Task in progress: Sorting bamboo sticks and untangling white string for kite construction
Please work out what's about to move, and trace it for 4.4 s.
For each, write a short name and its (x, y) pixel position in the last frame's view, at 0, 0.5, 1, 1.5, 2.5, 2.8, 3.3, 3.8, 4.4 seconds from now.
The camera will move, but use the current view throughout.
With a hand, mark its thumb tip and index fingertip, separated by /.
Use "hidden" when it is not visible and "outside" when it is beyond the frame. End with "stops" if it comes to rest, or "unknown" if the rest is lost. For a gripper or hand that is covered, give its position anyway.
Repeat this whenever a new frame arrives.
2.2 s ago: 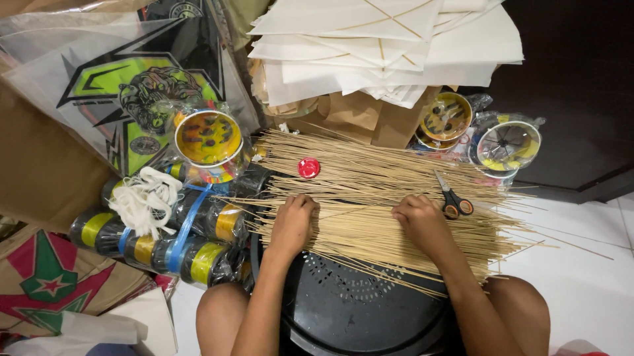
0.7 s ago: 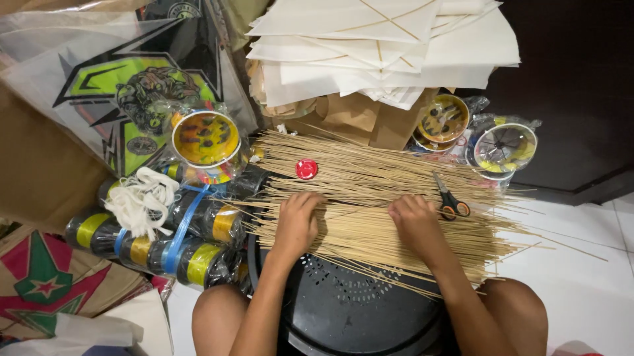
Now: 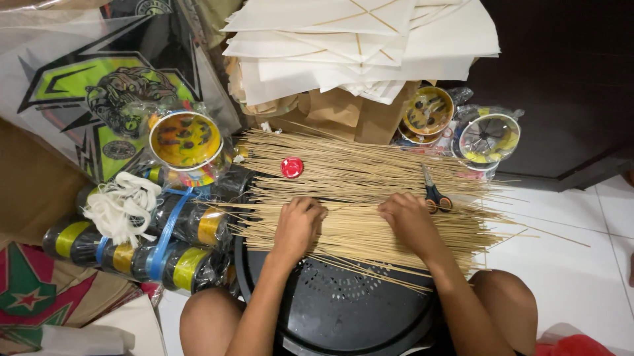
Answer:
left hand: (324, 217)/(325, 216) (326, 220)/(328, 219) (331, 228)/(332, 227) (334, 229)/(336, 226) (337, 232)/(336, 234) (333, 226)/(334, 228) (339, 234)/(336, 235) (338, 231)/(335, 231) (333, 228)/(333, 226)
right hand: (383, 216)/(380, 214) (383, 217)/(379, 214) (375, 224)/(372, 223) (367, 222)/(368, 221) (367, 224)/(366, 222) (362, 233)/(363, 232) (364, 231)/(364, 230) stops

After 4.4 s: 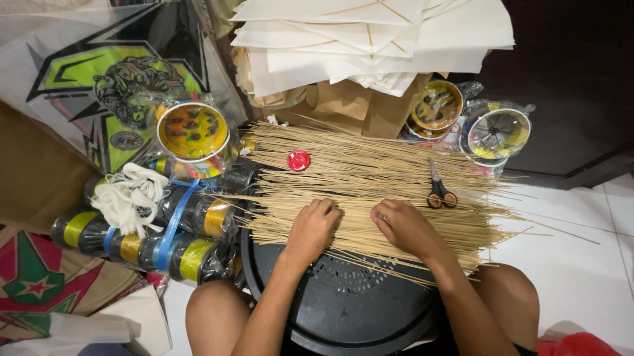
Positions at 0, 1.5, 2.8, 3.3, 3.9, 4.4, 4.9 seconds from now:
left hand: (339, 221)/(339, 220) (323, 213)/(325, 214) (339, 224)/(339, 224) (343, 229)/(340, 231) (342, 231)/(338, 234) (340, 229)/(339, 231) (331, 225)/(333, 228)
right hand: (375, 224)/(374, 224) (428, 205)/(423, 203) (394, 217)/(389, 215) (379, 230)/(378, 230) stops

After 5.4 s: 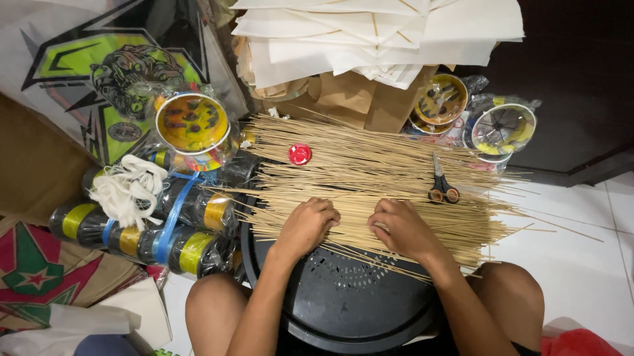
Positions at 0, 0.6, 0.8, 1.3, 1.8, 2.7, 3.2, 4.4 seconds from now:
left hand: (337, 224)/(335, 226) (337, 220)/(334, 222) (336, 220)/(333, 222) (341, 224)/(337, 226) (341, 223)/(338, 227) (329, 214)/(328, 216) (329, 205)/(335, 205) (320, 189)/(321, 175)
right hand: (375, 232)/(374, 230) (374, 230)/(375, 231) (374, 229)/(374, 229) (371, 227)/(372, 229) (368, 227)/(372, 228) (390, 216)/(384, 214) (429, 203)/(425, 198) (407, 205)/(404, 202)

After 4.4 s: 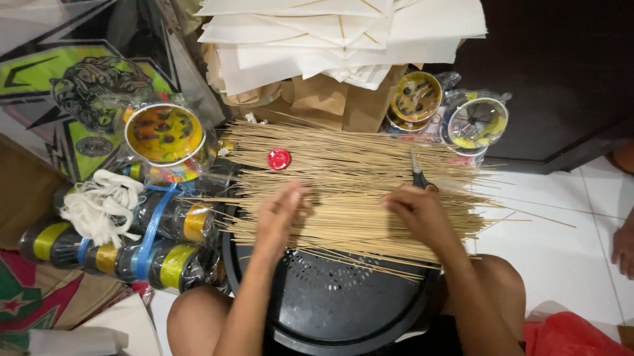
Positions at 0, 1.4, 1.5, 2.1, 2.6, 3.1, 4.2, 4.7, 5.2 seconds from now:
single thin bamboo stick: (352, 199) (363, 191) (363, 190) (363, 183) (365, 181) (367, 182) (358, 254) (342, 245) (352, 239)
left hand: (298, 195)/(299, 181) (315, 194)/(330, 198) (315, 195)/(330, 199) (284, 192)/(287, 187) (271, 197)/(272, 189) (260, 194)/(260, 188) (361, 244)/(367, 241) (344, 220)/(347, 212) (337, 214)/(345, 202)
right hand: (386, 206)/(382, 203) (413, 185)/(406, 180) (412, 185)/(407, 181) (453, 171)/(454, 172) (465, 170)/(466, 167) (471, 169)/(469, 167) (384, 188)/(376, 182) (347, 208)/(346, 186) (344, 208)/(337, 194)

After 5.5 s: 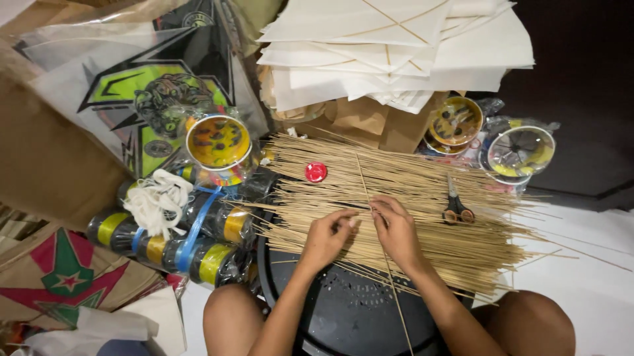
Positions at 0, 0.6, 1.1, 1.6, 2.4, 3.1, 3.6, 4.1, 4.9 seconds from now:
white string bundle: (158, 202) (158, 202) (158, 202) (158, 202) (158, 202) (158, 202) (159, 197) (168, 191) (295, 163)
left hand: (352, 223)/(358, 214) (255, 197)/(253, 203) (242, 193)/(218, 194) (226, 184)/(194, 191) (265, 191)/(236, 192) (267, 183)/(247, 177) (201, 182)/(162, 180) (272, 166)/(239, 143) (288, 210)/(265, 155)
right hand: (375, 213)/(368, 204) (362, 220)/(358, 208) (362, 220)/(358, 210) (360, 222)/(357, 211) (361, 222)/(358, 211) (326, 239)/(323, 225) (318, 239)/(315, 237) (300, 235)/(296, 196) (363, 138)/(347, 127)

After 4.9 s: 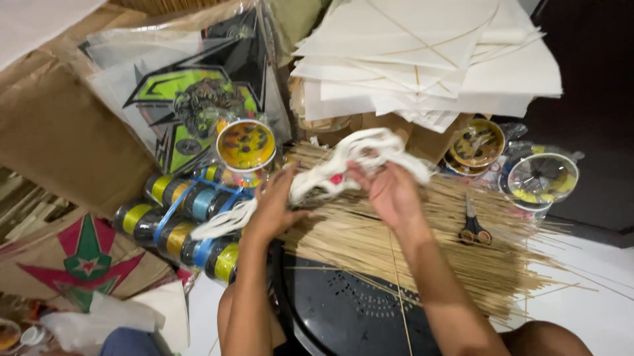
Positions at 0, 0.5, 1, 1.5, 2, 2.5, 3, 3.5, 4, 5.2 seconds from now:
white string bundle: (332, 173) (425, 169) (486, 142) (391, 157) (261, 142) (366, 141) (442, 159) (426, 189) (427, 192) (431, 193)
left hand: (311, 218)/(294, 163) (311, 205)/(308, 196) (331, 156)/(325, 170) (272, 140)/(277, 153) (205, 105)/(227, 104) (301, 107)/(329, 106) (346, 164)/(347, 165) (302, 225)/(303, 224) (289, 184)/(292, 183) (267, 180)/(256, 158)
right hand: (392, 156)/(377, 144) (501, 149)/(495, 142) (556, 148)/(545, 144) (459, 181)/(447, 175) (376, 217)/(375, 190) (328, 239)/(338, 195) (405, 186)/(415, 163) (406, 204)/(414, 185) stops

